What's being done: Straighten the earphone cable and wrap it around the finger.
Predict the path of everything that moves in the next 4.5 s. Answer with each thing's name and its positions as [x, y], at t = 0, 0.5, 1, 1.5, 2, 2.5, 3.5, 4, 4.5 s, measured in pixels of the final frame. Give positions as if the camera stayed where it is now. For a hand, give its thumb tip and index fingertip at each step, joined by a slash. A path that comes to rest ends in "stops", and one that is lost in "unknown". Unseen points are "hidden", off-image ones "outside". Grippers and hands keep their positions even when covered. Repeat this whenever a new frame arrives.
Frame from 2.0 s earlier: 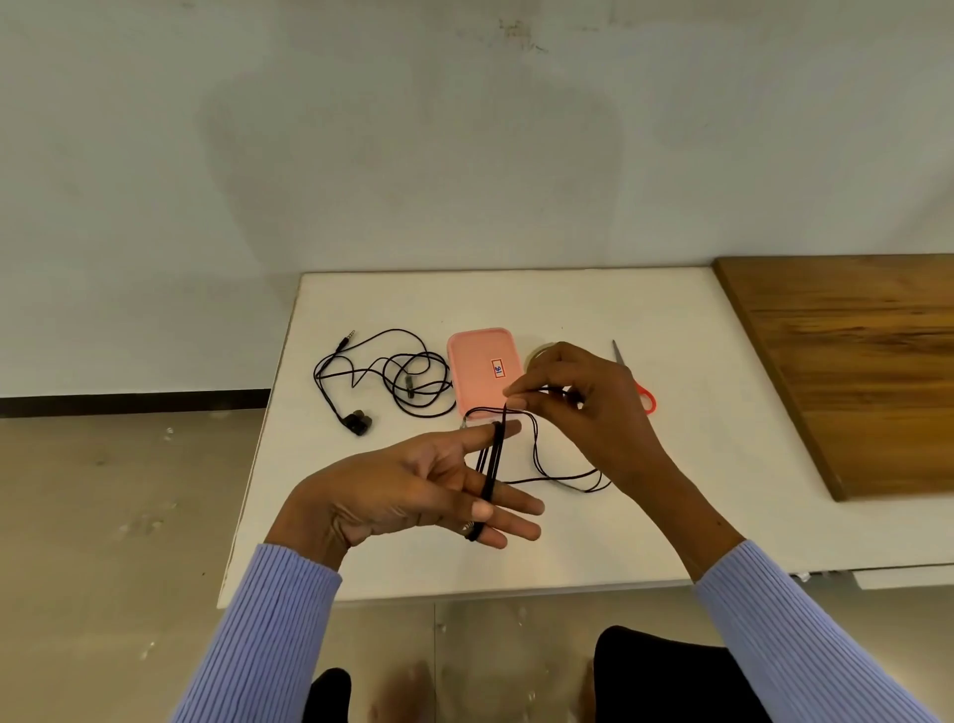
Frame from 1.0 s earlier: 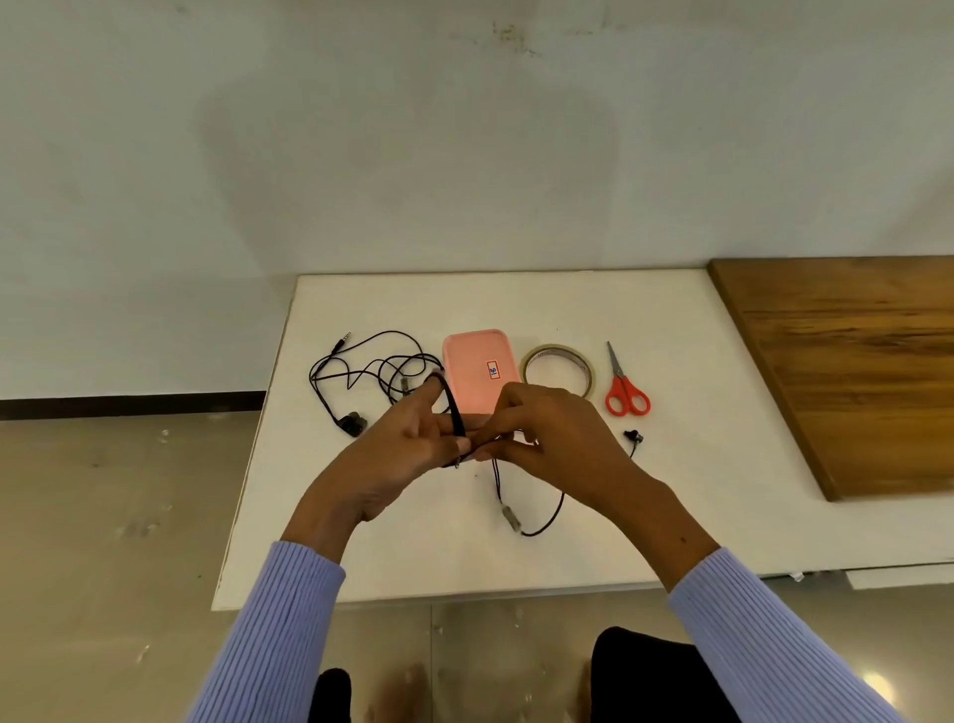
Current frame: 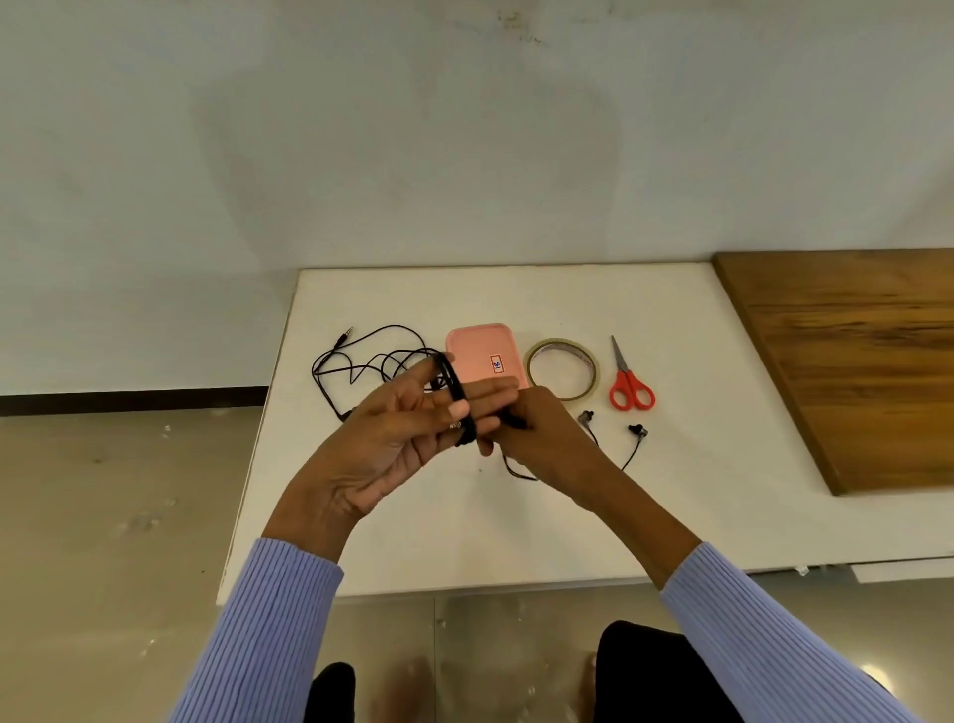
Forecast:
black wired earphones: [458, 398] [449, 417] [472, 442] [486, 485] [454, 378] [487, 435] [491, 406] [495, 405] [503, 394]
left hand: [475, 416]/[485, 364] [455, 435]/[446, 360] [474, 480]/[501, 395] [480, 529]/[541, 442] [474, 393]/[479, 355] [492, 470]/[511, 395] [495, 422]/[528, 364] [503, 415]/[521, 359] [500, 409]/[521, 382]
right hand: [495, 426]/[481, 444] [467, 458]/[459, 452] [492, 439]/[482, 425] [517, 406]/[510, 392] [476, 420]/[466, 447] [510, 452]/[509, 443] [491, 392]/[479, 385] [505, 406]/[498, 392] [522, 384]/[513, 370]

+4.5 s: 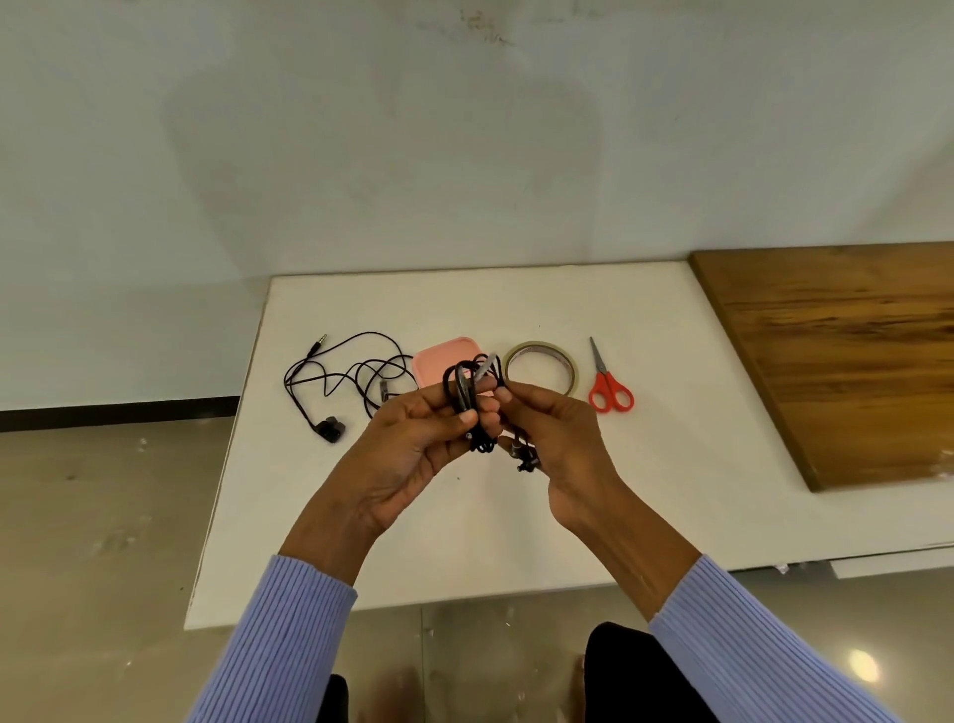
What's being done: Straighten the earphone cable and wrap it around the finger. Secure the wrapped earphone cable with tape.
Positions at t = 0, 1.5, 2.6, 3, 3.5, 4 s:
black wired earphones: [477, 402] [448, 380] [450, 386] [446, 402] [445, 388] [447, 399]
roll of clear tape: [540, 373] [540, 373] [540, 373] [553, 410] [516, 393] [506, 424]
left hand: [473, 418]/[495, 390] [460, 390]/[484, 391] [451, 379]/[474, 381] [444, 387]/[466, 394] [445, 379]/[477, 383] [451, 387]/[476, 399]
right hand: [496, 391]/[487, 377] [472, 407]/[458, 385] [529, 359]/[520, 366] [552, 448]/[542, 425] [512, 449]/[510, 430] [557, 385]/[542, 356]

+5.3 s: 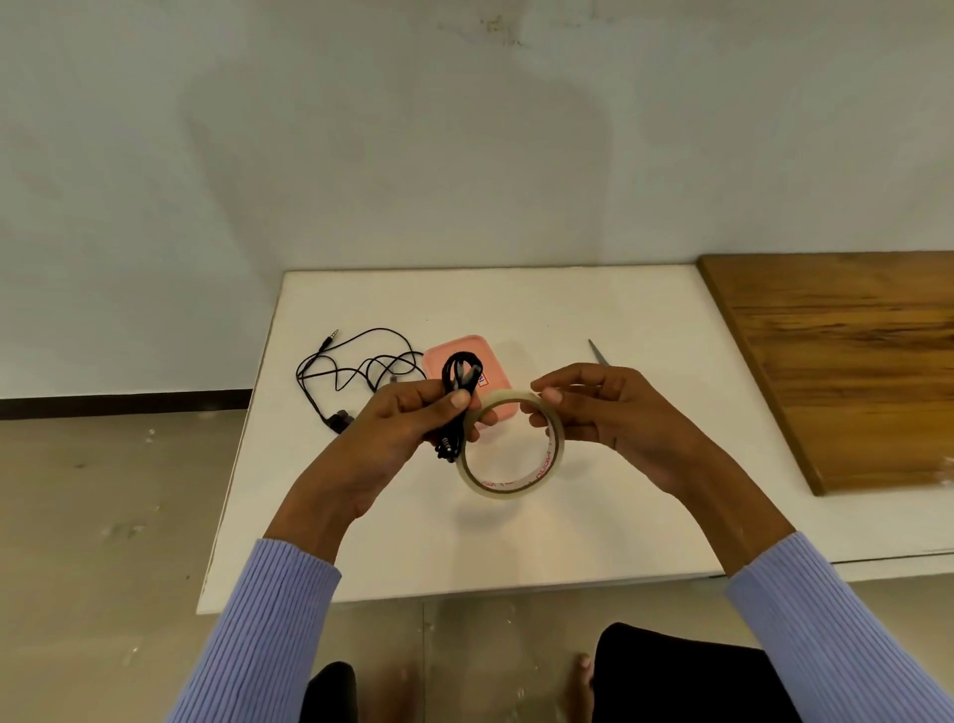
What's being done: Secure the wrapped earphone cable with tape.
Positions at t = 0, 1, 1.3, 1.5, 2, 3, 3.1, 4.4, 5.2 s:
black wired earphones: [455, 405] [515, 428] [522, 436] [523, 443] [527, 422] [487, 375] [490, 366] [551, 346] [565, 339]
roll of clear tape: [510, 443] [537, 454] [552, 451] [576, 447] [563, 460] [556, 449] [553, 448] [595, 445] [602, 428]
red-handled scissors: [601, 358] [601, 358] [601, 358] [601, 358] [601, 358] [601, 358] [601, 358] [629, 430] [651, 411]
left hand: [464, 396]/[487, 409] [521, 422]/[544, 431] [531, 431]/[551, 437] [536, 435]/[557, 448] [538, 407]/[560, 419] [492, 360]/[512, 374] [493, 347]/[518, 365] [555, 328]/[587, 346] [571, 317]/[598, 331]
right hand: [551, 395]/[528, 390] [547, 410]/[543, 409] [558, 389]/[555, 389] [573, 372]/[566, 376] [546, 389]/[545, 391] [540, 413]/[541, 401] [546, 421]/[545, 417] [604, 434]/[622, 418] [628, 431]/[615, 423]

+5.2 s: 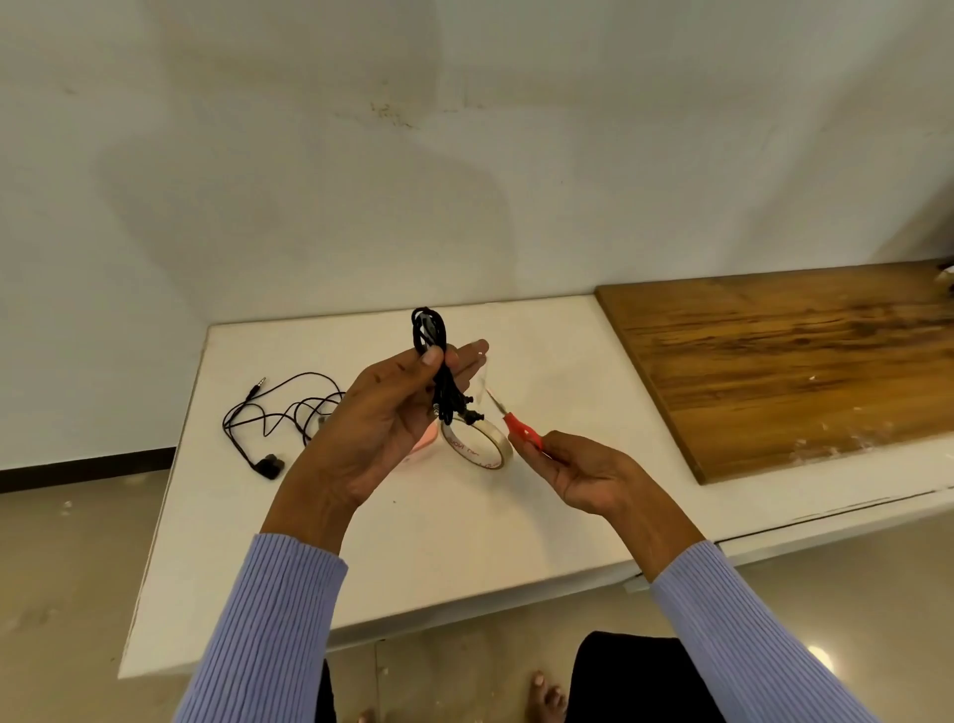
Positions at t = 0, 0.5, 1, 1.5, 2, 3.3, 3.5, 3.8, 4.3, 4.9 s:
black wired earphones: [441, 370] [444, 371] [442, 370] [456, 367] [467, 371] [463, 400] [474, 421] [486, 429] [480, 425] [457, 395]
roll of clear tape: [475, 440] [478, 445] [469, 437] [478, 437] hidden [496, 436] stops
red-handled scissors: [513, 422] [524, 436] [540, 423] [512, 444] [513, 423] [530, 401] [531, 402] [544, 398] [549, 393] [550, 407]
left hand: [444, 352]/[468, 361] [446, 356]/[469, 369] [444, 354]/[466, 366] [457, 352]/[479, 365] [467, 355]/[493, 368] [467, 389]/[485, 388] [475, 411]/[493, 409] [487, 418]/[506, 414] [481, 416]/[501, 413] [455, 388]/[475, 381]
right hand: [532, 444]/[522, 438] [524, 443]/[537, 426] [522, 428]/[502, 438] [512, 427]/[441, 466] [512, 407]/[448, 436] [529, 378]/[515, 404] [536, 380]/[522, 406] [553, 374]/[524, 399] [537, 376]/[537, 390] [551, 418]/[550, 415]

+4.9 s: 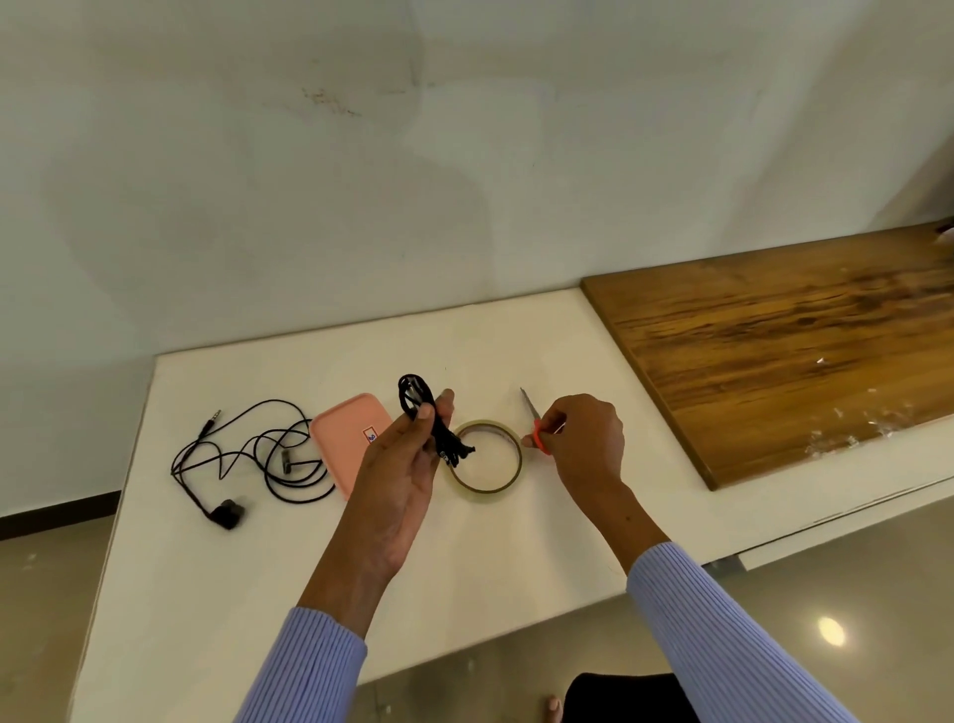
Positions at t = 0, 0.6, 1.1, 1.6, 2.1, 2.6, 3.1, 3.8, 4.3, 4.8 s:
black wired earphones: [431, 419] [407, 424] [381, 417] [385, 418] [414, 425] [414, 433] [422, 446] stops
red-handled scissors: [538, 423] [498, 421] stops
left hand: [427, 411]/[451, 400] [408, 407]/[436, 412] [383, 406]/[396, 406] [385, 402]/[399, 406] [417, 411]/[440, 415] [414, 414]/[433, 420] [422, 427]/[438, 442] [424, 427]/[452, 440] [411, 423]/[437, 443] [429, 426]/[457, 436]
right hand: [542, 430]/[540, 427] [454, 393]/[444, 414] [463, 438]/[437, 419] [461, 435]/[443, 417] [453, 415]/[446, 421] [443, 416]/[442, 415] [426, 435]/[425, 433] [432, 435]/[432, 436] [436, 442]/[429, 438] [438, 443]/[425, 444]

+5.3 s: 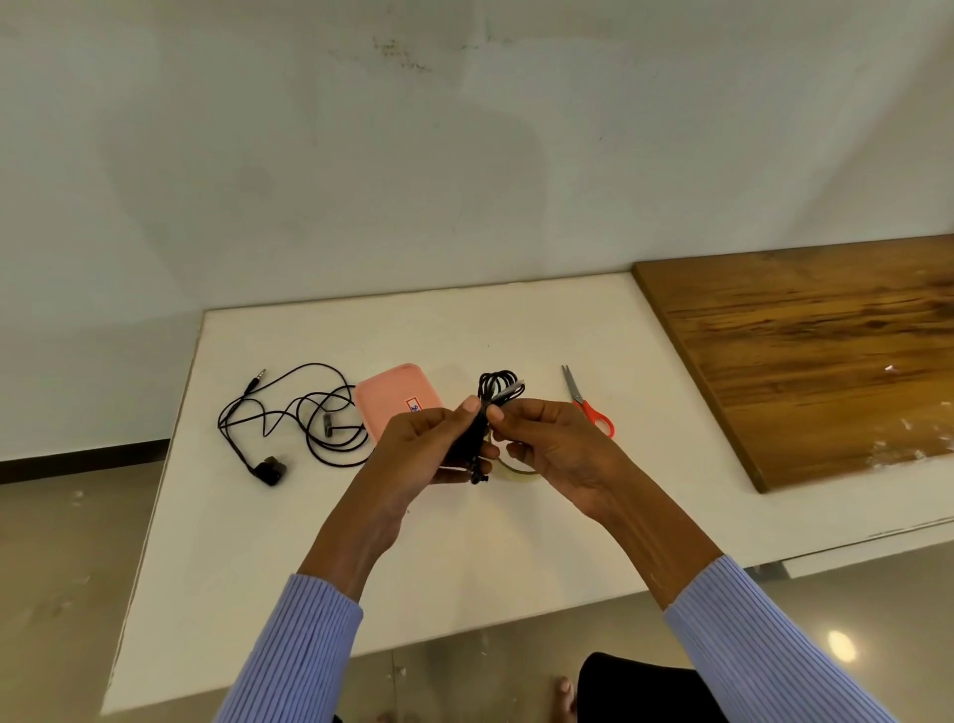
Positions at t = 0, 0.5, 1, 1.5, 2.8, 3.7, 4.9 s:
black wired earphones: [483, 422] [478, 419] [474, 428] [480, 391] [461, 381] [470, 413] [483, 417]
left hand: [479, 401]/[495, 428] [476, 407]/[496, 430] [468, 414]/[489, 443] [482, 383]/[491, 405] [459, 376]/[470, 383] [468, 399]/[487, 423] [481, 406]/[484, 420]
right hand: [484, 415]/[479, 420] [491, 418]/[476, 411] [482, 424]/[478, 426] [502, 387]/[479, 390] [513, 394]/[499, 376] [484, 413]/[468, 414] [487, 413]/[479, 415]

